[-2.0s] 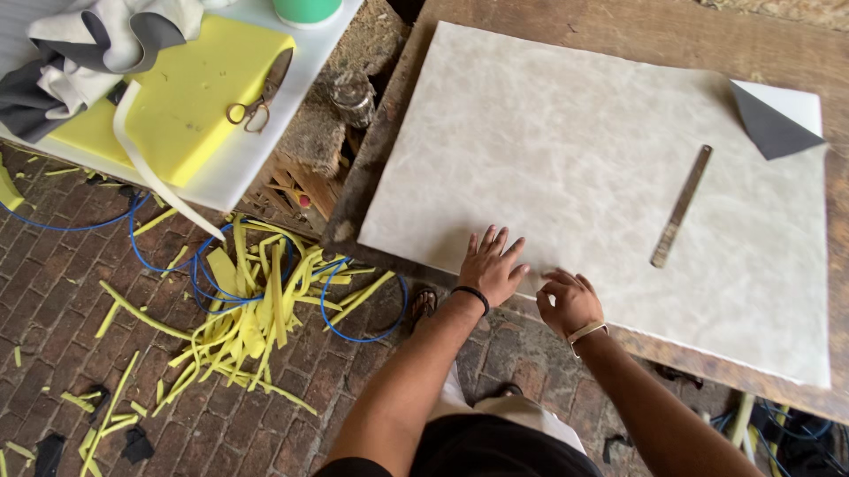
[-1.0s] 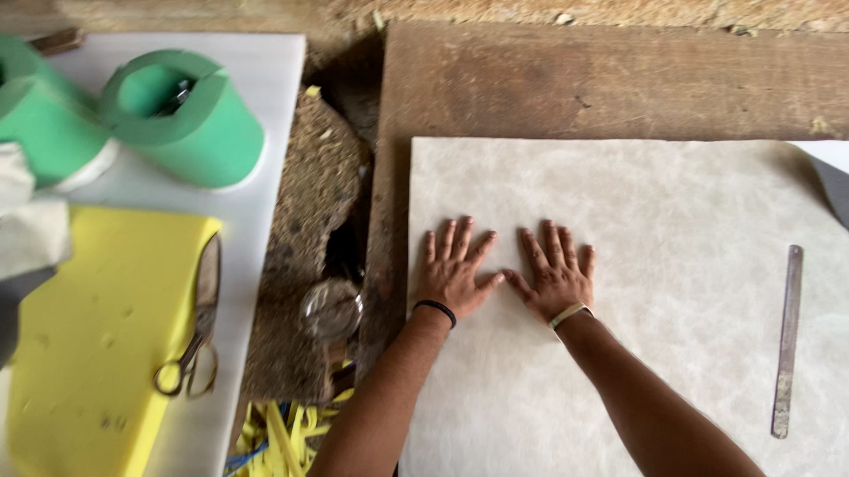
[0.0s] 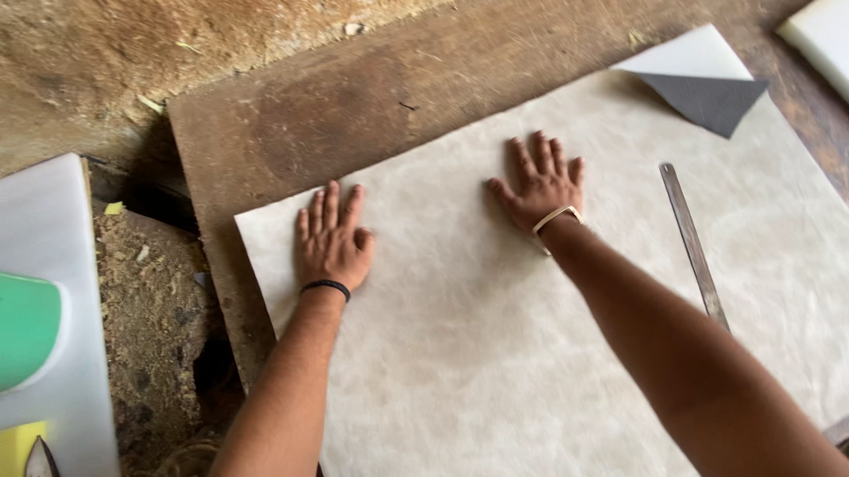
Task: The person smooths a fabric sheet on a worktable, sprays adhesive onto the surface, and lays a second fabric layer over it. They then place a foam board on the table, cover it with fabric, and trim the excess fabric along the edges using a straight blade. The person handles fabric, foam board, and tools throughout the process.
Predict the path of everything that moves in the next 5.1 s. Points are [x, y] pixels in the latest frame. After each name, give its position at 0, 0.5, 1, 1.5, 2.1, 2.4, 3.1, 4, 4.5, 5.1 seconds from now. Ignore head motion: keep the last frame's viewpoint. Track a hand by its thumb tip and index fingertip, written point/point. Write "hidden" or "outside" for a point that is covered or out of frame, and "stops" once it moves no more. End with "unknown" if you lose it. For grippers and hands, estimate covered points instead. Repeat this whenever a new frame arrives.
beige fabric sheet with gray backing: [544, 305] [544, 305] [544, 305] [544, 305] [544, 305] [544, 305] [544, 305] [544, 305] [580, 300] [542, 406]
metal ruler: [694, 248] [694, 248] [694, 248] [694, 248] [694, 248] [694, 248] [694, 248] [758, 216] outside outside
left hand: [362, 226]/[352, 182] [389, 275]/[352, 237] outside/[409, 474] outside/[361, 475] [369, 264]/[322, 221] [346, 216]/[301, 178] [365, 213]/[314, 181] [583, 348]/[540, 316] [643, 411]/[608, 363] [551, 403]/[517, 384]
right hand: [490, 182]/[517, 137] [596, 386]/[633, 333] [622, 448]/[634, 393] [596, 459]/[602, 401] [466, 246]/[479, 189] [465, 176]/[484, 120] [550, 282]/[568, 231] [836, 269]/[826, 261] [802, 276]/[800, 260] [621, 450]/[560, 413]

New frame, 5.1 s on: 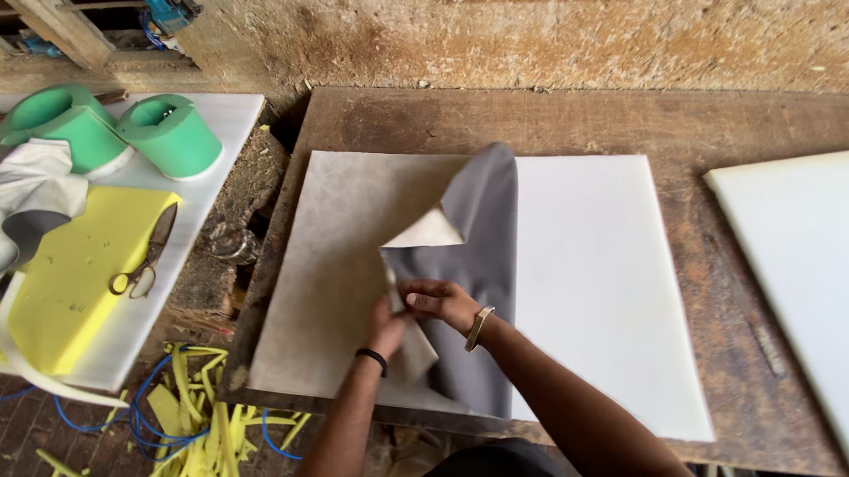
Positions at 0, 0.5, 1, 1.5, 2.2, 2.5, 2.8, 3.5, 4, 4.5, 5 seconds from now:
beige fabric sheet with gray backing: [398, 278] [378, 277] [388, 268] stops
metal spray gun: [235, 245] [235, 245] [235, 245] [252, 248] [177, 213] [205, 204] [336, 219] [628, 215] [578, 181] [563, 150] [590, 133]
blue air hose: [172, 437] [172, 437] [172, 437] [172, 437] [172, 437] [293, 411] [347, 404] [477, 395] [474, 371] [484, 357] [498, 348]
left hand: [417, 306]/[410, 296] [311, 314]/[304, 317] [274, 325]/[275, 320] [279, 265]/[235, 234] [188, 225]/[165, 178] [187, 187]/[156, 131] [317, 241]/[288, 159] [382, 397]/[363, 422] [379, 338]/[363, 350] [386, 311]/[374, 322] [410, 318]/[397, 330]
right hand: [413, 298]/[404, 285] [447, 291]/[418, 288] [404, 267]/[388, 274] [318, 301]/[317, 306] [270, 312]/[286, 303] [217, 282]/[264, 246] [330, 270]/[359, 246] [582, 244]/[590, 242] [548, 212]/[554, 213] [537, 183]/[544, 184] [561, 168]/[567, 173]

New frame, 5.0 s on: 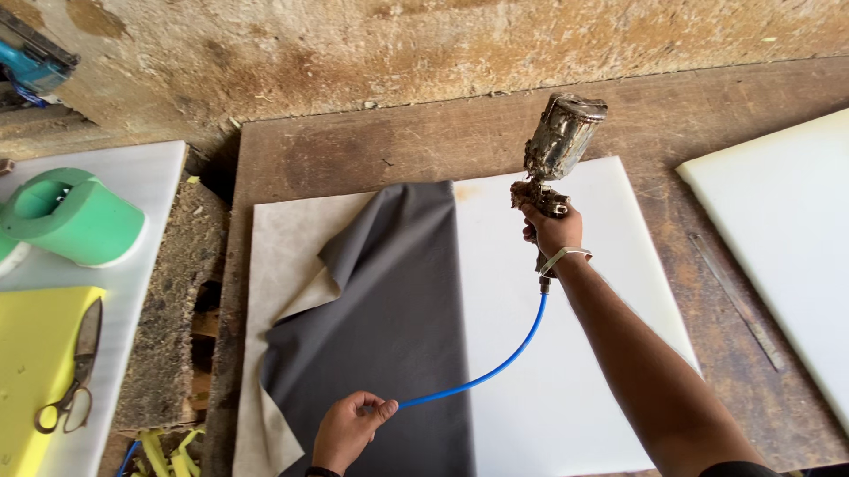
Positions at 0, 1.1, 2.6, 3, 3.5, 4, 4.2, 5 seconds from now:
metal spray gun: [550, 170] [764, 313] [646, 356] [620, 428] [743, 346] [736, 461] [756, 414] [790, 443]
blue air hose: [484, 378] [588, 468] outside outside outside outside outside outside
left hand: [397, 402]/[384, 415] [538, 459]/[520, 447] outside outside outside outside outside outside
right hand: [526, 206]/[532, 209] [722, 340]/[724, 343] [595, 398]/[613, 368] outside/[606, 464] [683, 393]/[707, 360] outside [706, 458]/[709, 450] outside/[744, 473]

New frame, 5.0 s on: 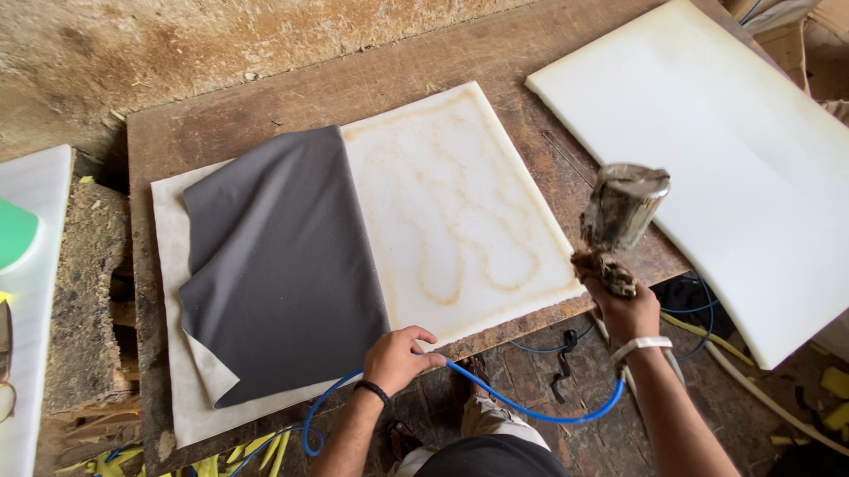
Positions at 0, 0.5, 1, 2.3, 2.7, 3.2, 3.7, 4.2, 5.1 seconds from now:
beige fabric sheet with gray backing: [272, 276] [272, 276] [272, 276] [272, 276] [272, 276] [272, 276] [265, 260] [204, 240] [359, 241]
metal spray gun: [616, 238] [572, 263] [523, 253] [451, 231] [146, 286] [152, 294] [127, 299] [120, 282] [120, 282]
blue air hose: [517, 407] [467, 439] [428, 454] [360, 432] [131, 461] outside [130, 435] [146, 410] [146, 410]
left hand: [446, 362]/[432, 342] [406, 379]/[394, 356] [361, 401]/[351, 380] [303, 394]/[301, 378] [195, 377]/[168, 350] [166, 361]/[172, 348] [152, 364]/[147, 350] [287, 351]/[282, 314] [454, 299]/[448, 272]
right hand: [590, 286]/[598, 279] [545, 313]/[557, 287] [501, 305]/[506, 290] [425, 266]/[435, 252] [118, 351]/[150, 303] [223, 376]/[247, 339] [227, 354]/[234, 337] [340, 270]/[332, 265] [623, 276]/[626, 275]

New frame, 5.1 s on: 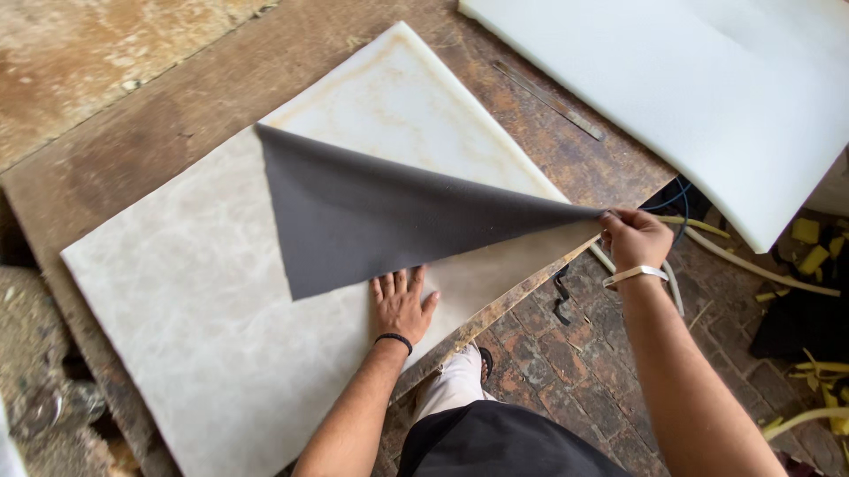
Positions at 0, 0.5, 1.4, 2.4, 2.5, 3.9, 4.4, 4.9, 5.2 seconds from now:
beige fabric sheet with gray backing: [312, 278] [335, 255] [335, 269] [325, 219] [324, 211] [323, 245] stops
left hand: [437, 290]/[421, 261] [544, 226]/[535, 192] [406, 307]/[365, 303] [354, 68]/[359, 74] [362, 66]/[366, 73] [315, 138]/[292, 119] [301, 124]/[272, 117] [369, 100]/[355, 82] [370, 82]/[353, 63]
right hand: [606, 213]/[608, 211] [592, 232]/[594, 231] [574, 224]/[595, 207] [375, 262]/[362, 224] [382, 220]/[374, 183] [347, 94]/[363, 58] [349, 144]/[347, 115] [376, 71]/[391, 34] [376, 94]/[374, 60]

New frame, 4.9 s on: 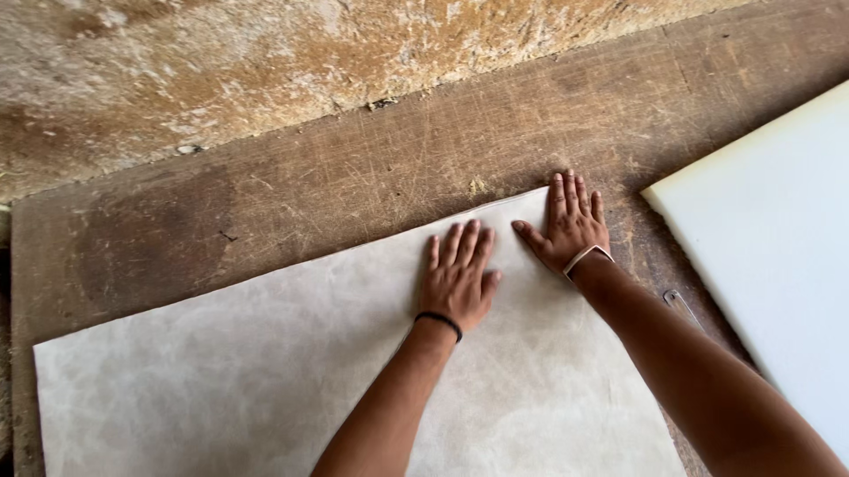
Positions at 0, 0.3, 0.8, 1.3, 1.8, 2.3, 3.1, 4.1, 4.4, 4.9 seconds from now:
left hand: [498, 269]/[488, 229] [508, 234]/[494, 195] [371, 270]/[335, 239] [387, 265]/[350, 232] [416, 327]/[380, 285] outside outside [392, 285]/[382, 245] [392, 277]/[382, 237] [426, 363]/[399, 317]
right hand: [521, 222]/[561, 175] [509, 255]/[523, 203] [505, 219]/[540, 168] [565, 377]/[633, 339] outside outside outside [402, 280]/[406, 236] [491, 235]/[545, 197] [586, 423]/[647, 381]

